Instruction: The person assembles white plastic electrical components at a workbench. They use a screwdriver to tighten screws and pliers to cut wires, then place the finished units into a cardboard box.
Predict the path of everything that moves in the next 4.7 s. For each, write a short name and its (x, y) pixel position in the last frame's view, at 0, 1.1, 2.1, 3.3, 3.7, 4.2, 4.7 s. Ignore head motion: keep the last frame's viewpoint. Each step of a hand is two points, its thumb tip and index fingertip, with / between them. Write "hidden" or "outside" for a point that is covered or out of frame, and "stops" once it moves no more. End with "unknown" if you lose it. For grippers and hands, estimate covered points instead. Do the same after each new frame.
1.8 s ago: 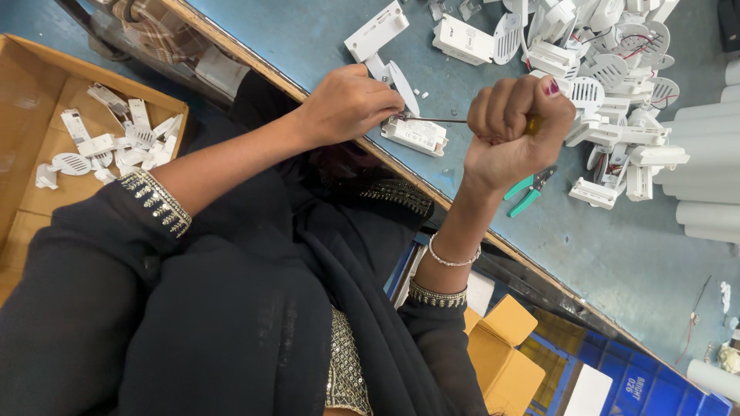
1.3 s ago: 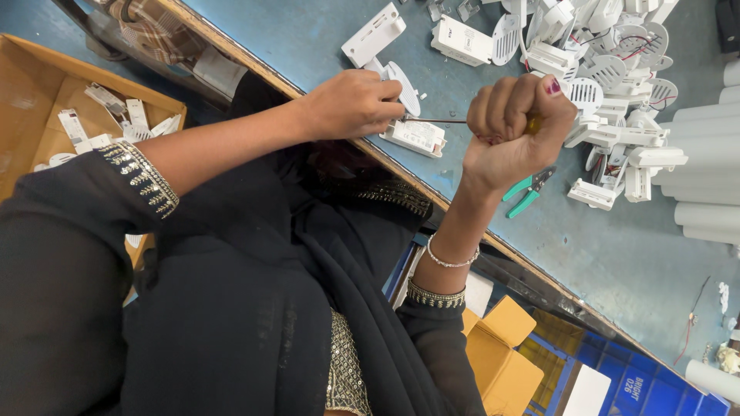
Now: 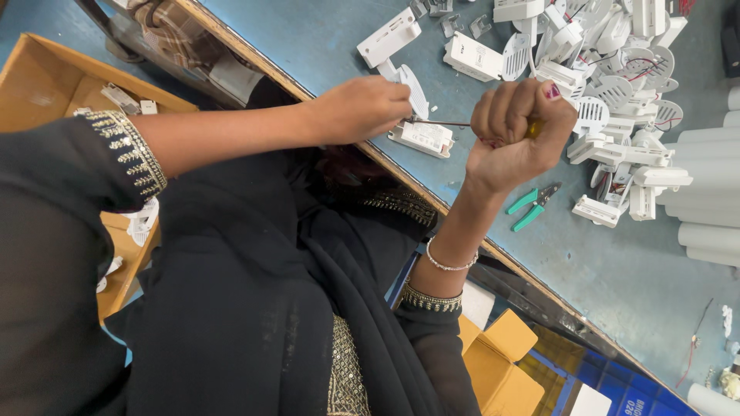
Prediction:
yellow-handled screwdriver: (468, 125) (475, 129) (515, 136) (512, 149) stops
left hand: (393, 122)/(397, 115) (394, 115)/(405, 116) (399, 108)/(404, 105) (400, 102)/(403, 95) (394, 98)/(402, 100) (392, 93)/(402, 97) (393, 91)/(401, 97)
right hand: (562, 89)/(528, 133) (569, 94)/(535, 138) (620, 124)/(573, 158) (415, 141)/(440, 123) (339, 184)/(339, 173) (341, 142)/(360, 133) (373, 159)/(398, 154)

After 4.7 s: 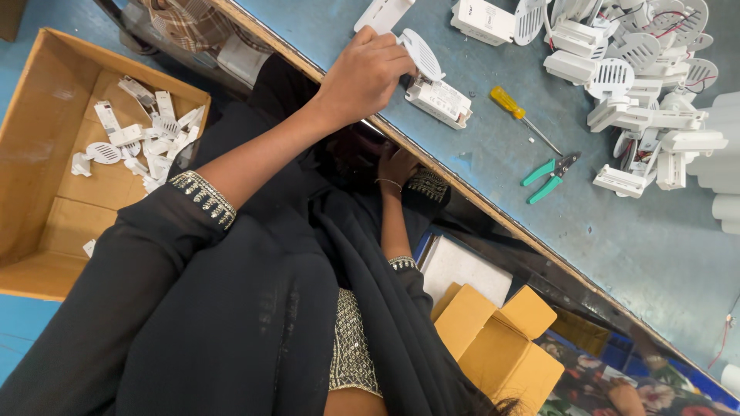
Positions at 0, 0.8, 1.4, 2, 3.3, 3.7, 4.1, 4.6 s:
right hand: (385, 142)/(410, 135) (355, 149)/(373, 124) (359, 150)/(382, 127) (358, 150)/(381, 126) (450, 15)/outside outside outside (434, 136)/(421, 150)

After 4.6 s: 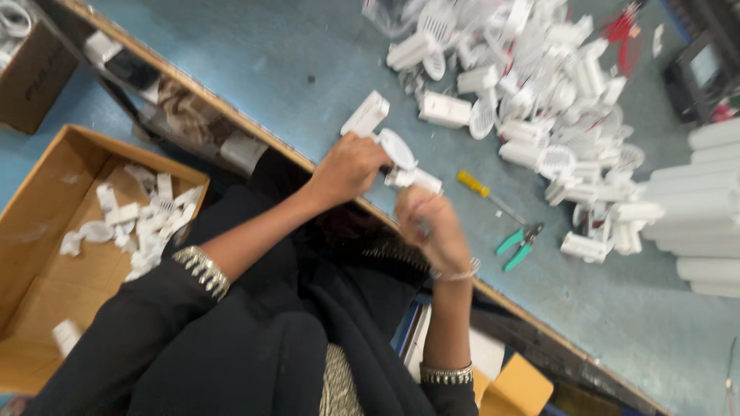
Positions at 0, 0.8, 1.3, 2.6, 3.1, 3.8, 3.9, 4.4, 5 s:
small metal bracket: (423, 229) hidden hidden (411, 227) (407, 171) (400, 168) stops
left hand: (377, 163)/(387, 163) (377, 161)/(386, 162) (378, 162)/(386, 164) (383, 167)/(395, 161) (387, 163)/(405, 141) (385, 163)/(398, 146) (385, 164)/(399, 147) (387, 165)/(400, 149) (392, 161)/(395, 152)
right hand: (413, 204)/(404, 215) (345, 211)/(362, 207) (365, 190)/(377, 180) (406, 229)/(410, 216) (417, 176)/(418, 165) (412, 172)/(412, 162) (413, 174)/(414, 163) (418, 176)/(418, 167) (410, 174)/(415, 169)

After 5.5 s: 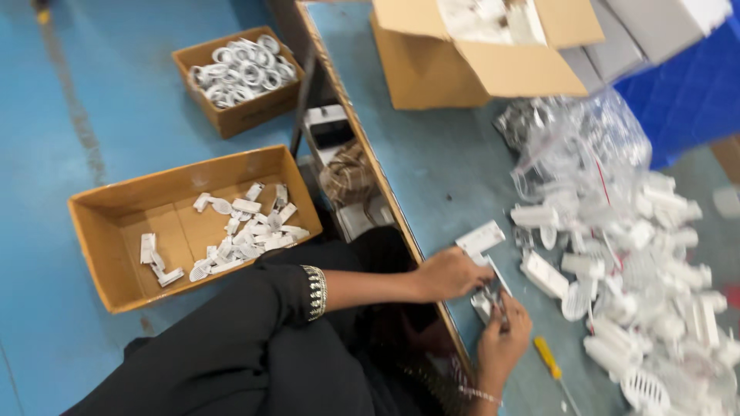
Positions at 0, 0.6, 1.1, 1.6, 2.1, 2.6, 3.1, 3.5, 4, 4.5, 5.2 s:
white plastic assembly with vented disc and driver box: (493, 274) (497, 280) (501, 278) (503, 276) (504, 275) (502, 274) (501, 274) (501, 273) (504, 233) stops
left hand: (482, 288)/(487, 280) (484, 298)/(495, 293) (488, 295)/(498, 290) (492, 295)/(503, 289) (495, 295)/(506, 288) (491, 294)/(504, 288) (489, 291)/(503, 286) (490, 294)/(501, 288) (488, 246)/(509, 242) (483, 243)/(504, 238) (481, 245)/(498, 241)
right hand: (496, 308)/(504, 294) (493, 314)/(509, 303) (502, 312)/(510, 298) (509, 311)/(513, 297) (511, 310)/(515, 296) (509, 311)/(512, 298) (507, 306)/(512, 293) (504, 307)/(511, 294) (503, 268)/(510, 254) (498, 265)/(505, 249) (491, 263)/(499, 253)

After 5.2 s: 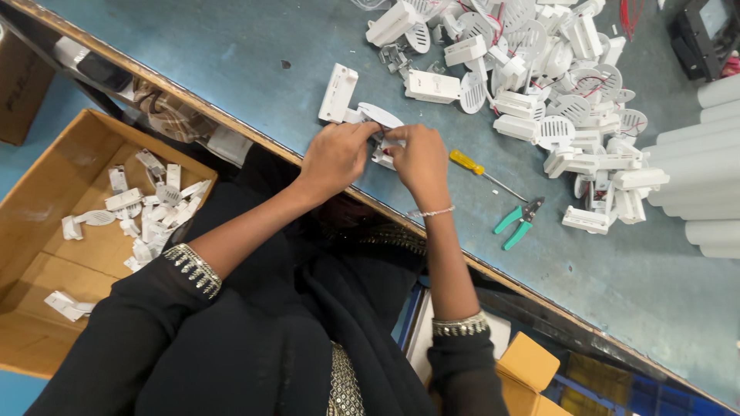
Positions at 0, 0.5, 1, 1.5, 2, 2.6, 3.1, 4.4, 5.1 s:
white plastic assembly with vented disc and driver box: (376, 117) (378, 116) (384, 123) (384, 123) (385, 120) (383, 116) (386, 127) (233, 120) (135, 213)
left hand: (362, 144)/(374, 130) (378, 141)/(382, 128) (377, 162)/(380, 145) (379, 158)/(382, 145) (380, 148)/(384, 136) (373, 148)/(386, 130) (381, 154)/(389, 144) (206, 115)/(226, 85) (130, 219)/(129, 204)
right hand: (387, 152)/(388, 138) (387, 152)/(387, 135) (382, 169)/(392, 147) (383, 167)/(392, 147) (382, 160)/(390, 145) (383, 161)/(391, 141) (387, 166)/(396, 150) (432, 174)/(430, 170) (437, 180)/(433, 176)

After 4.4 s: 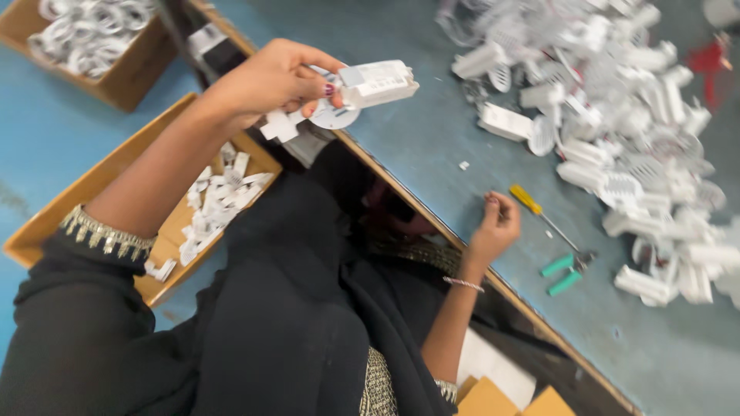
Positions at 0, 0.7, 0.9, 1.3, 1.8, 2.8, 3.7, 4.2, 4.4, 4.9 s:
white plastic assembly with vented disc and driver box: (339, 102) (215, 177) (220, 185) (221, 195) (221, 195) hidden hidden hidden hidden hidden
white plastic assembly with vented disc and red wires: (483, 65) (483, 65) (483, 65) (483, 65) (483, 65) (483, 65) (483, 65) (483, 65) (476, 56) (433, 83)
left hand: (322, 91)/(342, 72) (211, 180)/(213, 168) (221, 190)/(210, 179) (240, 194)/(222, 189) (311, 127)/(320, 123) (393, 99)/(393, 101) (381, 114)/(385, 111) (417, 90)/(416, 78) (469, 72)/(474, 30) (424, 78)/(440, 36)
right hand: (494, 198)/(492, 195) (498, 205)/(495, 200) (497, 205)/(494, 199) (492, 200)/(491, 195) (474, 193)/(475, 190) (484, 191)/(485, 189) (466, 199)/(466, 203) (456, 189)/(455, 193) (452, 189)/(452, 191) (455, 187)/(463, 181)

